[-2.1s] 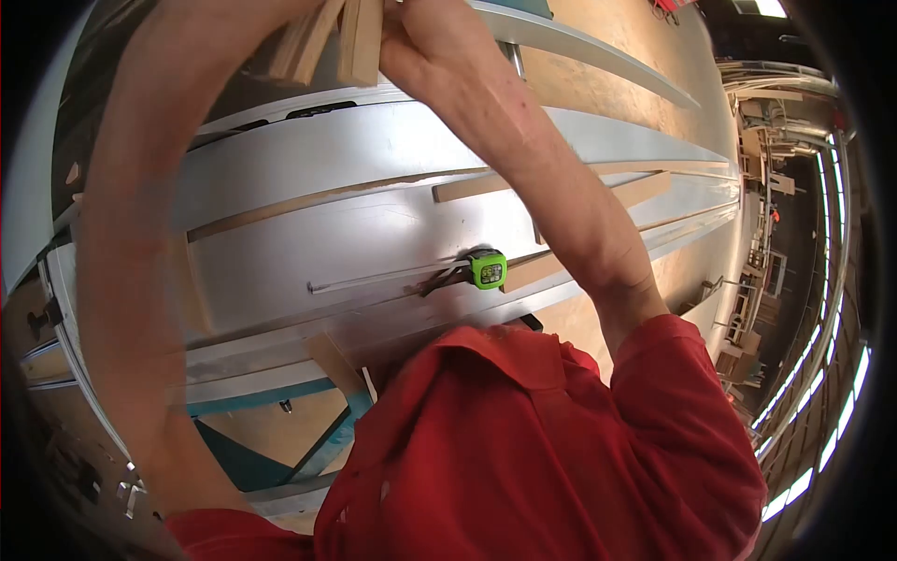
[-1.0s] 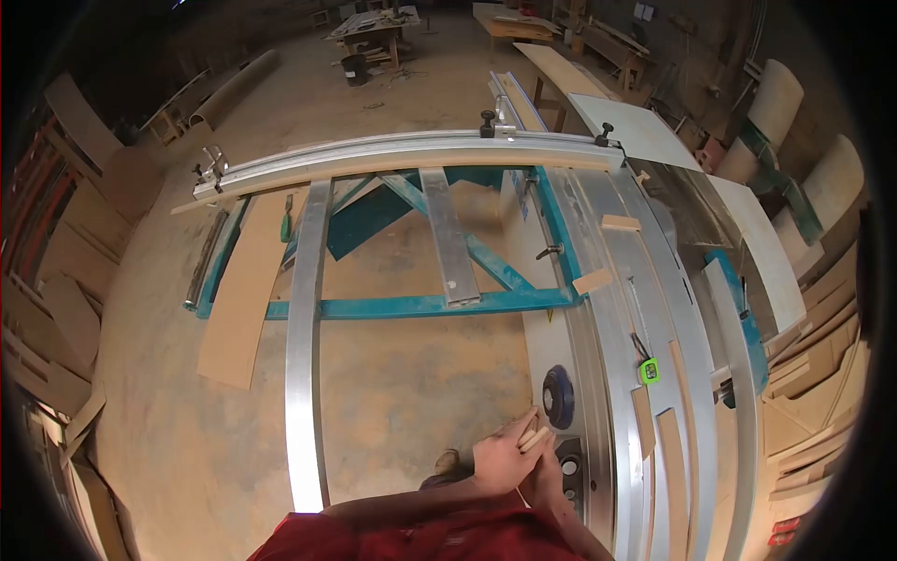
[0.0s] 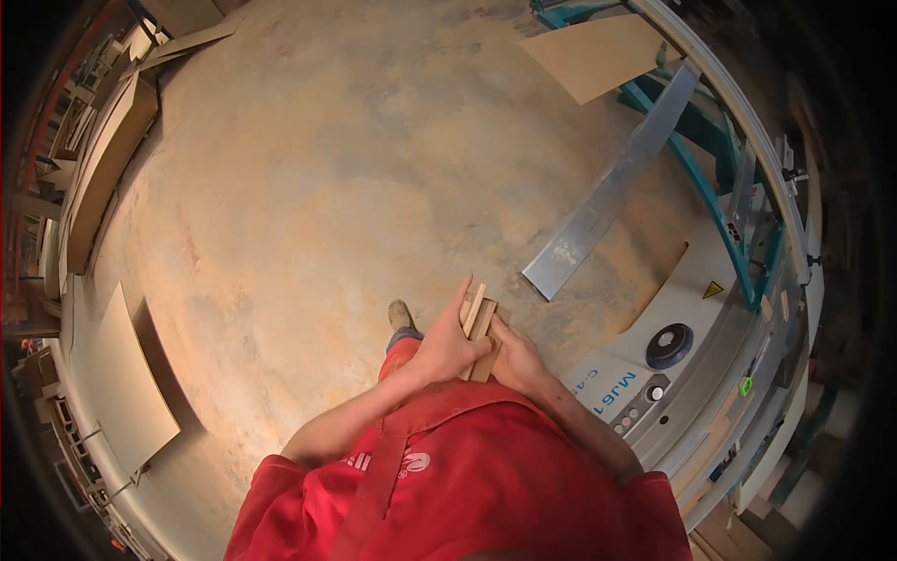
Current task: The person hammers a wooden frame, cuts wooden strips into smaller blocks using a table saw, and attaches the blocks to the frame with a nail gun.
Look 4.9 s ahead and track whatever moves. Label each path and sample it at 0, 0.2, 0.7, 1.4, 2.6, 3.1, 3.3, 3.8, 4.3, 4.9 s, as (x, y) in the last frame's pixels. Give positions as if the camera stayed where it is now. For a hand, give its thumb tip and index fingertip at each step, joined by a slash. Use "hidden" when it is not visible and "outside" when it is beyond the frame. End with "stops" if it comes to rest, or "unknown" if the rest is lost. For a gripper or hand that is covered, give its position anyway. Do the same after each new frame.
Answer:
bundle of short wooden blocks: (478, 323) (384, 296) (334, 161) outside outside outside outside outside outside outside
left hand: (490, 344)/(466, 278) (387, 300)/(367, 250) (344, 141)/(340, 146) outside outside outside outside outside outside outside
right hand: (498, 316)/(472, 309) (393, 283)/(379, 288) (346, 141)/(343, 167) outside outside outside outside outside outside outside

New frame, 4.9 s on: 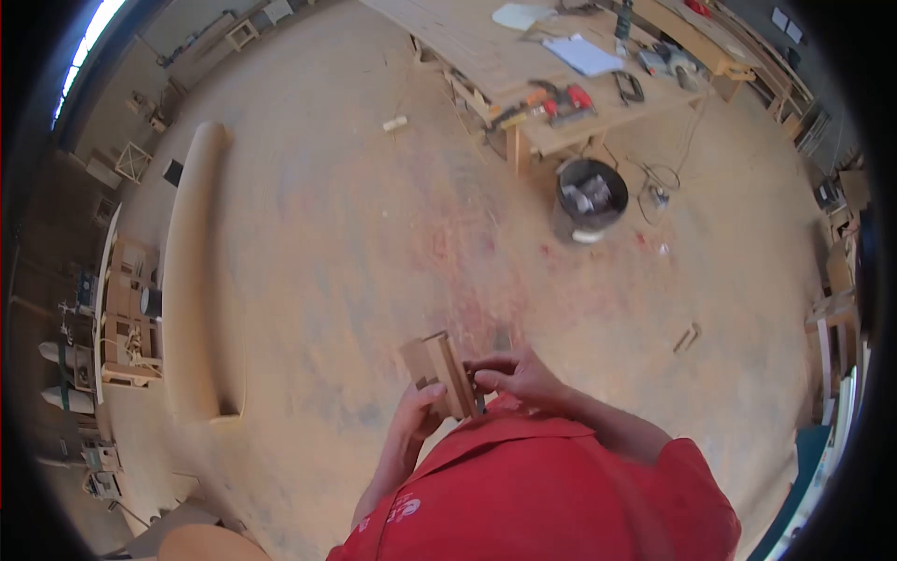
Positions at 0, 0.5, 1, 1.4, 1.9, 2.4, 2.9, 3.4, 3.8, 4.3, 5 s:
bundle of short wooden blocks: (439, 372) (381, 168) (436, 75) (464, 43) (488, 20) (493, 32) stops
left hand: (441, 388)/(463, 366) (388, 158)/(392, 161) (436, 63)/(435, 67) (468, 29)/(469, 33) (491, 12)/(493, 15) (496, 29)/(504, 24) (502, 60)/(509, 61) (503, 58)/(512, 60) (515, 54)/(523, 57) (521, 59)/(531, 60) (520, 59)/(531, 60)
right hand: (476, 380)/(464, 368) (393, 165)/(402, 162) (429, 73)/(438, 78) (466, 42)/(467, 48) (488, 18)/(486, 25) (513, 45)/(510, 52) (522, 57)/(521, 64) stops

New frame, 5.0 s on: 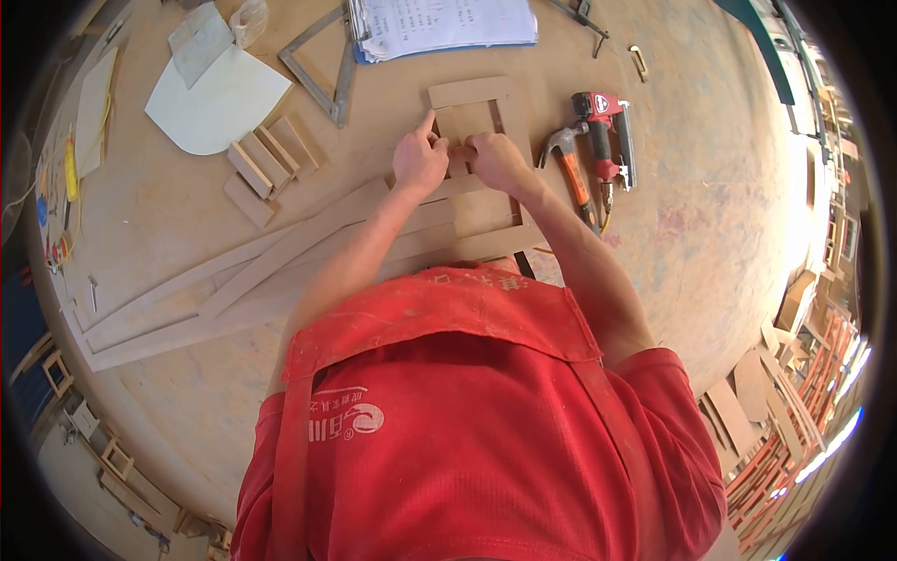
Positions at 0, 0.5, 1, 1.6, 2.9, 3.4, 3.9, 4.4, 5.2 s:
red pneumatic nail gun: (603, 135) (603, 135) (603, 135) (603, 125) (500, 85) (480, 87) stops
left hand: (443, 142)/(431, 114) (444, 143)/(431, 115) (445, 144)/(430, 113) (460, 141)/(417, 103) (454, 136)/(410, 104) (455, 138)/(412, 106) stops
right hand: (460, 151)/(470, 155) (459, 150)/(472, 157) (462, 150)/(472, 155) (597, 147)/(609, 134) (515, 104)/(521, 95) (501, 103)/(503, 99) (497, 105)/(505, 101) (495, 104)/(500, 100) (490, 102)/(499, 99)

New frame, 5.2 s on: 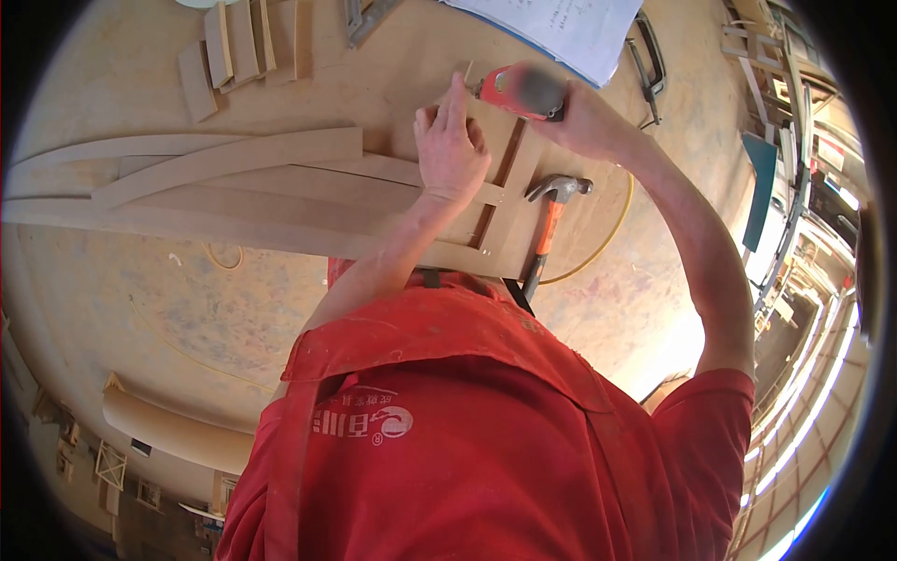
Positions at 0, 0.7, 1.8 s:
single flat wooden block: (454, 108) (456, 107) (462, 129)
red pneumatic nail gun: (524, 93) (526, 92) (528, 219)
left hand: (467, 126)/(456, 74) (466, 125)/(458, 75) (436, 171)/(433, 158)
right hand: (535, 120)/(543, 121) (534, 120)/(544, 122) (523, 251)/(532, 245)

